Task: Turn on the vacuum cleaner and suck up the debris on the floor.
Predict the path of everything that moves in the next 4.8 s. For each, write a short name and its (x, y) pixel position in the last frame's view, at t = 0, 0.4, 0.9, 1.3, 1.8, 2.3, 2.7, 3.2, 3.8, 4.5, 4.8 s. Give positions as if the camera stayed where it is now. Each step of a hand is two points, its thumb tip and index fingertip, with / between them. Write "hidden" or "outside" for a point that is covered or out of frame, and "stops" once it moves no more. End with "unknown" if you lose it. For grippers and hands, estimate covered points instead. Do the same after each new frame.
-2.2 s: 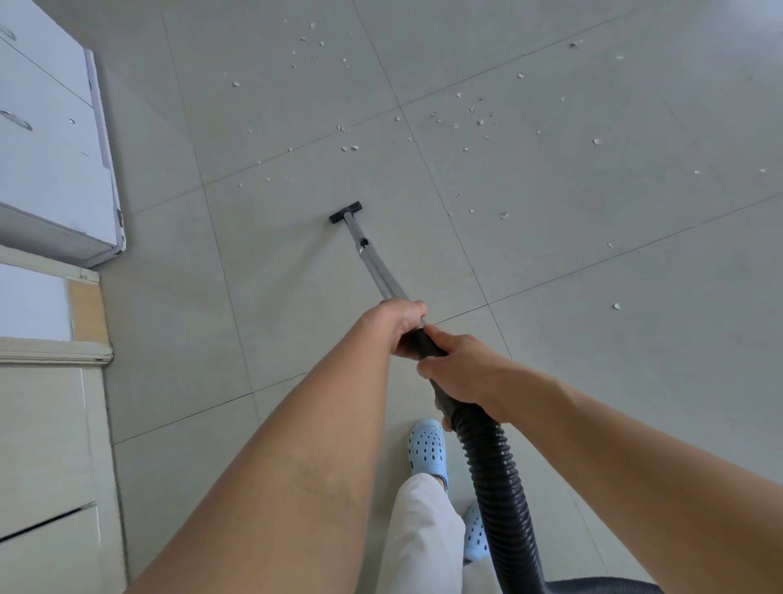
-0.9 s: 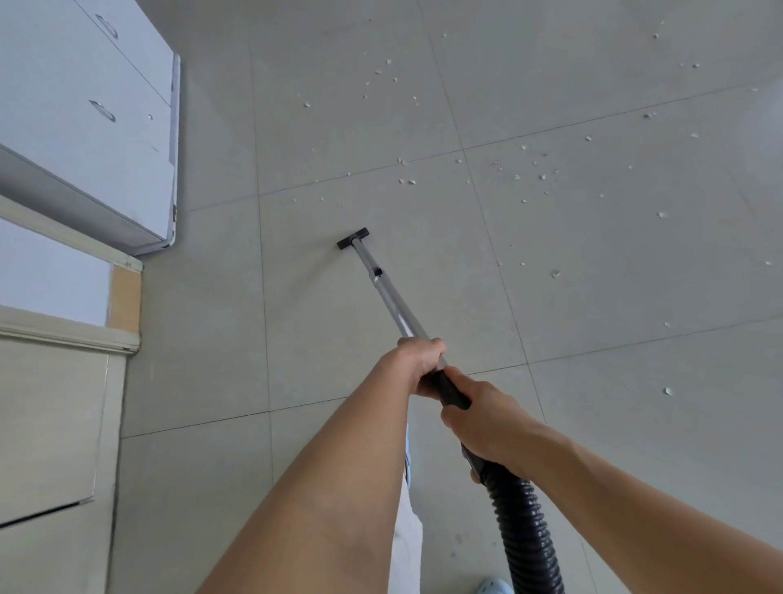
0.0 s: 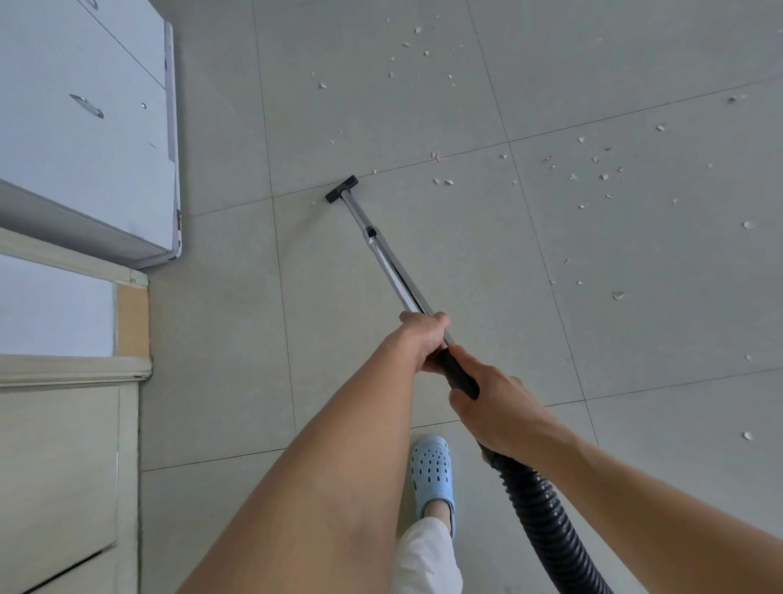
vacuum cleaner wand with black hose: (453, 367) (408, 317) (380, 311) (423, 382) (491, 446) (469, 334) (485, 269) (538, 274) (622, 427) (661, 472) (625, 371)
left hand: (441, 319)/(427, 328) (402, 275)/(394, 289) (378, 286)/(380, 297) (418, 343)/(417, 355) (479, 383)/(461, 387) (466, 287)/(450, 298) (486, 232)/(470, 246) (543, 253)/(522, 259) (614, 387)/(616, 400) (654, 421)/(618, 400) (625, 336)/(598, 325)
right hand: (459, 390)/(439, 337) (405, 329)/(395, 285) (375, 333)/(366, 294) (421, 423)/(408, 368) (505, 488)/(479, 430) (475, 345)/(464, 293) (491, 269)/(489, 227) (558, 284)/(545, 254) (667, 481)/(638, 423) (719, 531)/(679, 454) (665, 393)/(647, 334)

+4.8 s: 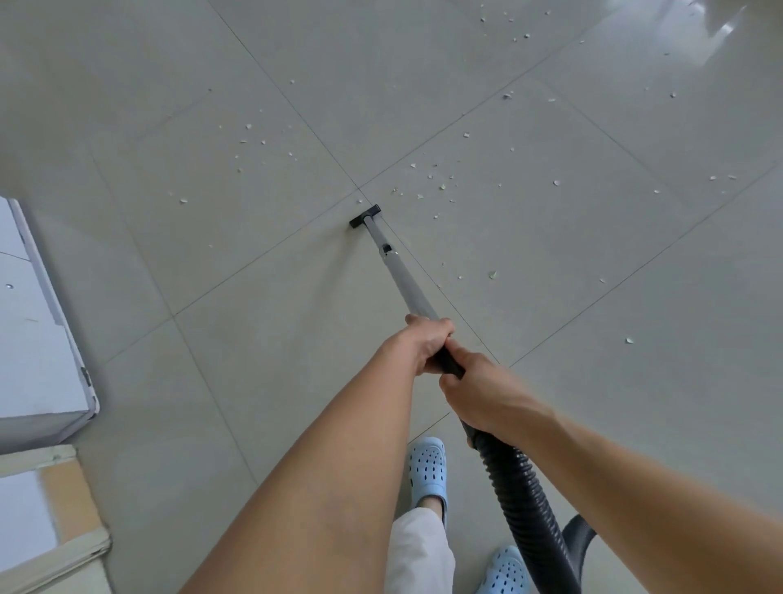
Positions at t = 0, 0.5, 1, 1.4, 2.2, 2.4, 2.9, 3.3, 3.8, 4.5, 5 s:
vacuum cleaner wand with black hose: (447, 361) (431, 279) (483, 326) (531, 381) (606, 537) outside outside (609, 512) (600, 393) outside outside
left hand: (448, 331)/(434, 328) (436, 258)/(428, 262) (489, 300)/(473, 299) (535, 350)/(515, 345) (595, 491)/(607, 512) (617, 541)/(635, 570) outside (609, 468)/(577, 452) (602, 366)/(577, 361) (704, 590)/(678, 573) outside
right hand: (449, 374)/(435, 333) (435, 287)/(423, 261) (493, 336)/(478, 301) (552, 406)/(532, 358) outside/(608, 547) outside outside (656, 567)/(621, 494) (639, 428)/(608, 391) outside outside

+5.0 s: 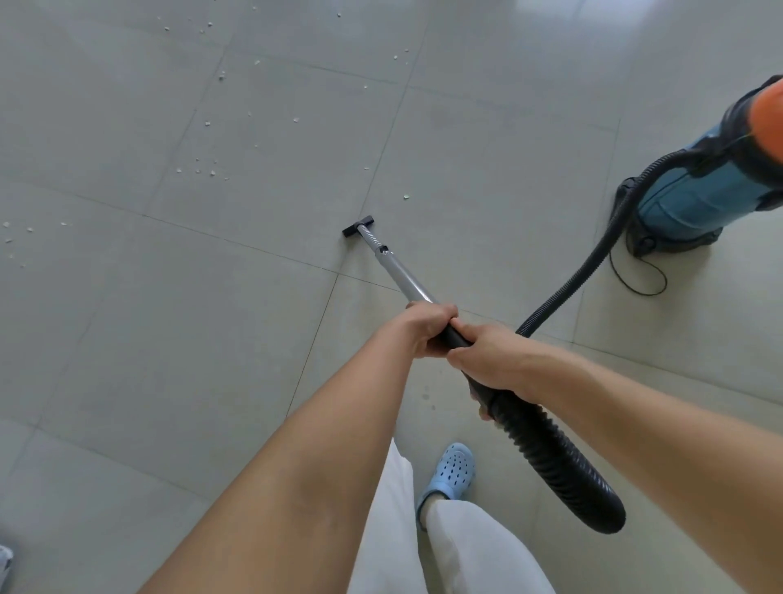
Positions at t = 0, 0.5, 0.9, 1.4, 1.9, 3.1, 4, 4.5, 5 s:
vacuum cleaner wand with black hose: (451, 338) (427, 308) (408, 237) (421, 240) (481, 315) (425, 129) (441, 51) (461, 25) (473, 16)
left hand: (456, 318)/(445, 322) (430, 285)/(416, 289) (414, 219)/(404, 225) (426, 225)/(418, 232) (486, 294)/(473, 297) (429, 121)/(414, 129) (443, 46)/(433, 65) (464, 21)/(453, 37) (475, 18)/(463, 37)
right hand: (461, 354)/(445, 334) (423, 313)/(417, 284) (405, 230)/(403, 210) (417, 238)/(421, 214) (489, 325)/(478, 290) (420, 109)/(422, 99) (441, 19)/(435, 17) outside outside

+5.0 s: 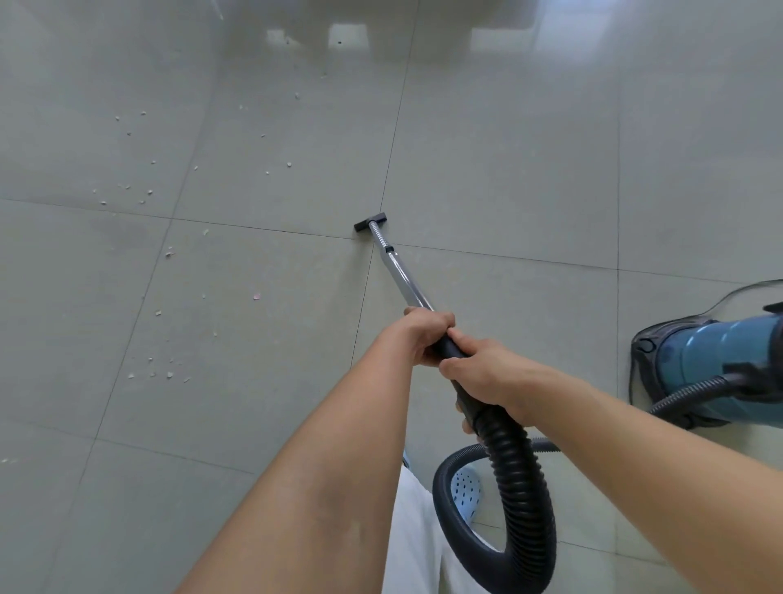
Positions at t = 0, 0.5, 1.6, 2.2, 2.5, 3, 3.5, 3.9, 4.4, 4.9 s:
vacuum cleaner wand with black hose: (448, 349) (414, 302) (268, 151) (264, 138) (286, 128) (345, 122) (329, 108) (298, 59) (290, 27) (301, 30)
left hand: (449, 325)/(436, 326) (419, 286)/(413, 292) (272, 142)/(260, 149) (272, 130)/(276, 143) (296, 130)/(295, 125) (355, 127)/(354, 122) (336, 100)/(331, 115) (307, 56)/(301, 63) (297, 21)/(294, 35) (310, 24)/(304, 39)
right hand: (447, 365)/(442, 325) (413, 309)/(403, 293) (244, 135)/(251, 124) (248, 125)/(248, 125) (277, 121)/(277, 125) (339, 110)/(341, 118) (315, 87)/(315, 80) (283, 37)/(285, 29) (274, 5)/outside (284, 5)/(297, 2)

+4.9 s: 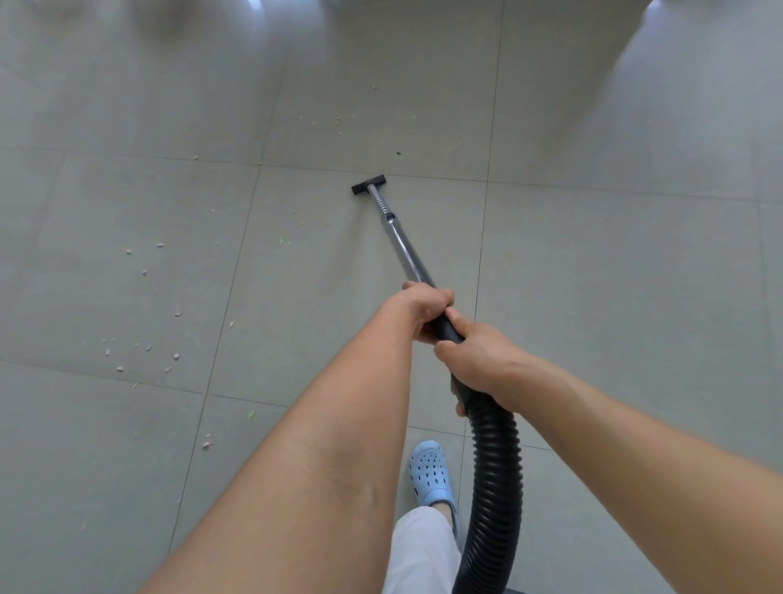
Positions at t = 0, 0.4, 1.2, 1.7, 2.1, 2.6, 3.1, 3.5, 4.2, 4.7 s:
vacuum cleaner wand with black hose: (445, 329) (482, 392) (559, 459) (504, 340) (470, 225) (475, 165) (510, 254) (517, 295) (438, 197) (405, 126)
left hand: (448, 300)/(430, 300) (478, 363)/(463, 357) (554, 425)/(546, 419) (503, 310)/(484, 306) (476, 200)/(456, 203) (484, 148)/(467, 157) (521, 234)/(500, 236) (524, 273)/(503, 276) (447, 178)/(427, 183) (411, 111)/(384, 113)
right hand: (443, 345)/(446, 303) (489, 429)/(481, 373) (596, 514)/(561, 460) (515, 356)/(504, 306) (474, 218)/(476, 185) (473, 154)/(481, 131) (517, 252)/(526, 213) (526, 304)/(524, 269) (434, 189)/(437, 159) (396, 112)/(399, 89)

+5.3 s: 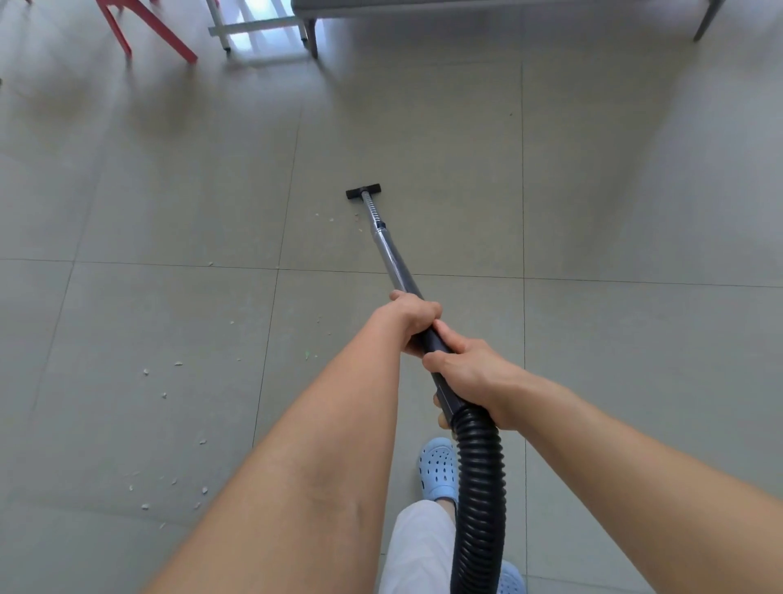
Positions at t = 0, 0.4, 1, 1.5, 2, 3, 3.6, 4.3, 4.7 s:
vacuum cleaner wand with black hose: (432, 342) (445, 415) (487, 535) (432, 445) (386, 331) (366, 322) (401, 483) outside outside
left hand: (434, 313)/(414, 309) (443, 380)/(423, 372) (480, 490)/(450, 470) (427, 402)/(411, 395) (386, 300)/(373, 301) (380, 290)/(352, 286) (404, 445)/(391, 441) outside/(409, 574) outside/(415, 579)
right hand: (427, 360)/(428, 312) (447, 450)/(441, 387) outside/(477, 515) (434, 474)/(419, 411) (383, 341)/(375, 300) (357, 334)/(356, 295) (397, 530)/(397, 462) outside outside

